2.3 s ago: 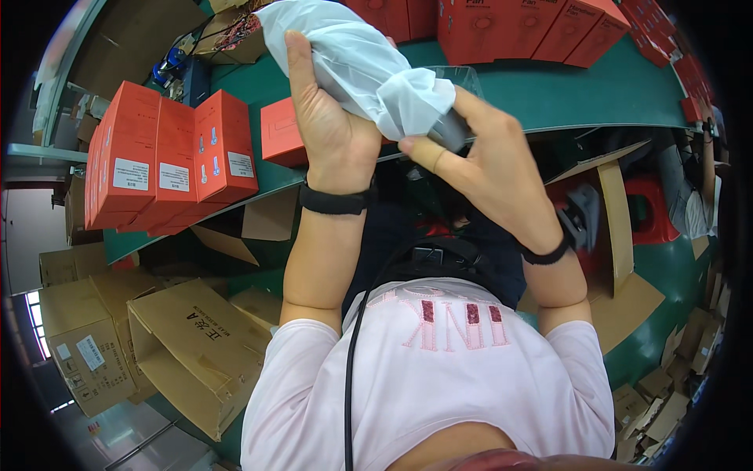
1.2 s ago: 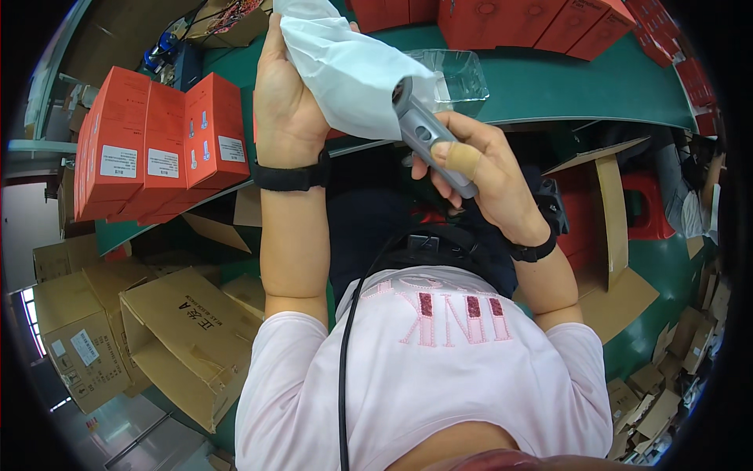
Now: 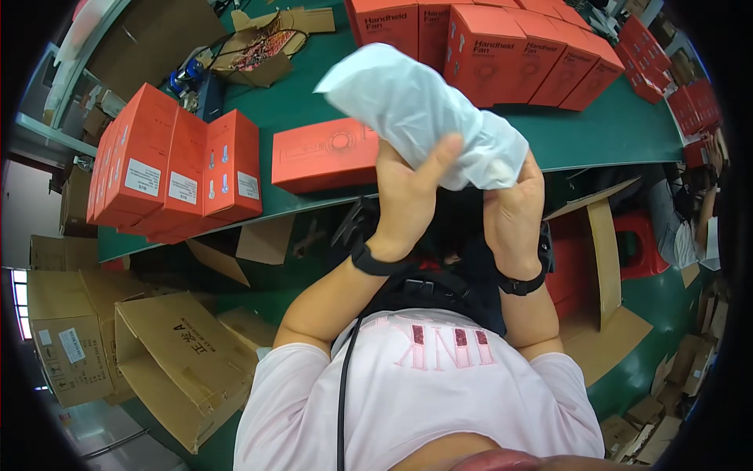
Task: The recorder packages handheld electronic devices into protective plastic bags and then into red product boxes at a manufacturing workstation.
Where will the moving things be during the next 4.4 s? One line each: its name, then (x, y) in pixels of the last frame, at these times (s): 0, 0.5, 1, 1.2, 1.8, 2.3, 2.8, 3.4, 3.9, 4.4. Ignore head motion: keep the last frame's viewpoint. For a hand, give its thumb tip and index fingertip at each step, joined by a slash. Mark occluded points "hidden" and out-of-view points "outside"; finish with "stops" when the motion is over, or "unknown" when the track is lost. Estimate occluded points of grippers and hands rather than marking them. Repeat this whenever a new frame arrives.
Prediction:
red Handheld Fan box: (327, 154) (327, 154) (327, 154) (327, 154) (336, 149) (351, 128) (373, 98) (423, 101) (419, 107) (402, 100)
gray handheld fan: (429, 120) (404, 115) (448, 256) (451, 245) (431, 133) (422, 141) (415, 62) (412, 52) hidden hidden
white plastic bag: (424, 115) (410, 115) (480, 271) (466, 257) (435, 132) (422, 141) (415, 60) (409, 52) hidden hidden
clear plastic tray: (449, 136) (449, 136) (449, 136) (449, 136) (449, 136) (427, 144) (418, 58) (404, 38) hidden hidden
left hand: (440, 128)/(413, 97) (354, 81)/(399, 72) (421, 260)/(456, 232) (416, 231)/(434, 211) (383, 177)/(379, 104) unknown
right hand: (480, 156)/(483, 123) (515, 187)/(539, 124) (459, 261)/(436, 241) (489, 252)/(444, 231) (462, 152)/(441, 122) (414, 114)/(416, 93) (490, 132)/(481, 55) (499, 58)/outside (428, 82)/(434, 11) (417, 100)/(391, 58)

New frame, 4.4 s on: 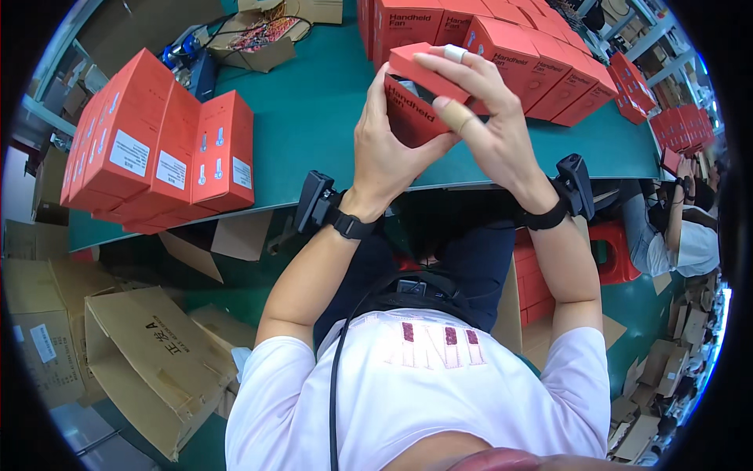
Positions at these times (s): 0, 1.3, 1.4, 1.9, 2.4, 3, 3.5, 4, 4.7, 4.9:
red Handheld Fan box: (421, 104) (449, 100) stops
red Handheld Fan box: (133, 121) (133, 121) (142, 118) (310, 103) (350, 134) (389, 175) (383, 181) (383, 155) (351, 135) (352, 139)
clear plastic tray: hidden hidden hidden hidden hidden hidden hidden (419, 174) (441, 139) (464, 143)
left hand: (452, 138)/(389, 66) (159, 146)/(99, 149) (159, 141)/(108, 133) (321, 129)/(356, 83) (349, 166)/(407, 126) (417, 204)/(444, 151) (404, 210)/(444, 165) (391, 202)/(408, 120) (374, 174)/(389, 104) (423, 152)/(434, 100)
right hand: (442, 106)/(425, 62) (467, 104)/(483, 33) (450, 124)/(468, 47) (386, 151)/(387, 120) (425, 180)/(440, 135) (441, 195)/(444, 158) (436, 200)/(434, 163) (456, 217)/(438, 190) (478, 137)/(475, 122) (479, 134)/(472, 116)

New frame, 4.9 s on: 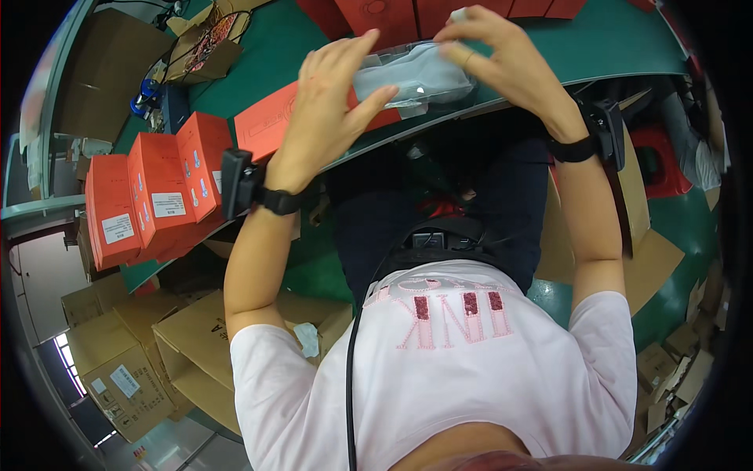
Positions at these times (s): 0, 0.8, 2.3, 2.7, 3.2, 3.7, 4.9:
red Handheld Fan box: (294, 118) (269, 138) stops
gray handheld fan: (412, 74) (329, 52) (364, 93) (362, 102) (353, 119) (360, 122) (384, 136)
white plastic bag: (412, 74) (329, 52) (319, 80) (312, 84) (300, 88) (307, 88) (367, 95)
left hand: (390, 94)/(376, 33) (306, 31)/(255, 11) (245, 59)/(262, 39) (250, 58)/(261, 39) (243, 65)/(247, 47) (244, 60)/(266, 30) (297, 42)/(339, 18)
right hand: (452, 51)/(439, 33) (427, 56)/(421, 38) (406, 120)/(385, 111) (406, 130)/(383, 108) (406, 152)/(381, 121) (410, 159)/(389, 127) (413, 192)/(398, 159)

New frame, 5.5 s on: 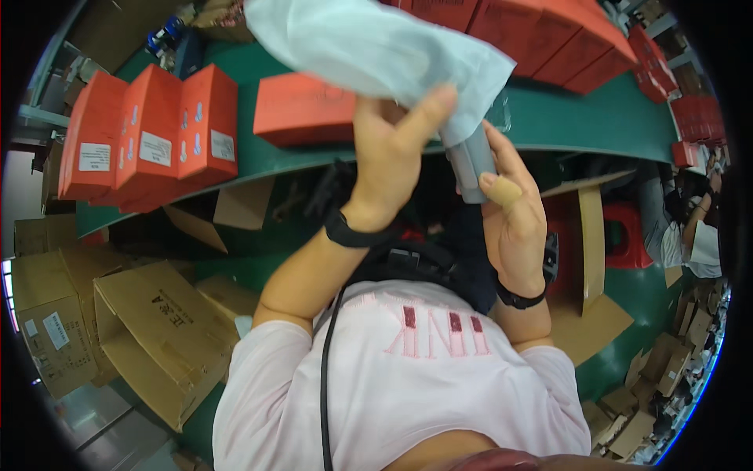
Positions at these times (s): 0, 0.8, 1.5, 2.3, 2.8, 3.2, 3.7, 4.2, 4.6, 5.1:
red Handheld Fan box: (312, 110) (312, 110) (312, 110) (333, 102) (335, 107) (437, 78) (426, 78) (384, 72) (563, 101) (612, 108)
gray handheld fan: (453, 112) (421, 106) (436, 267) (422, 102) (450, 107) (450, 23) hidden hidden hidden hidden
white plastic bag: (388, 53) (418, 99) (461, 297) (422, 102) (450, 107) (447, 22) hidden hidden hidden hidden
clear plastic tray: (499, 112) (499, 112) (499, 112) (444, 110) (454, 109) (459, 22) hidden hidden hidden hidden
left hand: (448, 95)/(425, 62) (429, 95)/(441, 68) (421, 276)/(449, 251) (377, 139)/(379, 62) (383, 138)/(385, 64) (464, 103)/(390, 7) (429, 49)/(437, 36) (441, 129)/(383, 39) (470, 161)/(461, 82) (94, 170)/(41, 212)
right hand: (480, 171)/(475, 117) (465, 178)/(469, 129) (450, 239)/(419, 238) (440, 118)/(420, 83) (489, 139)/(504, 85) (510, 62)/outside (442, 58)/outside (396, 88)/(388, 35) (558, 93)/(564, 28) (645, 122)/(638, 79)

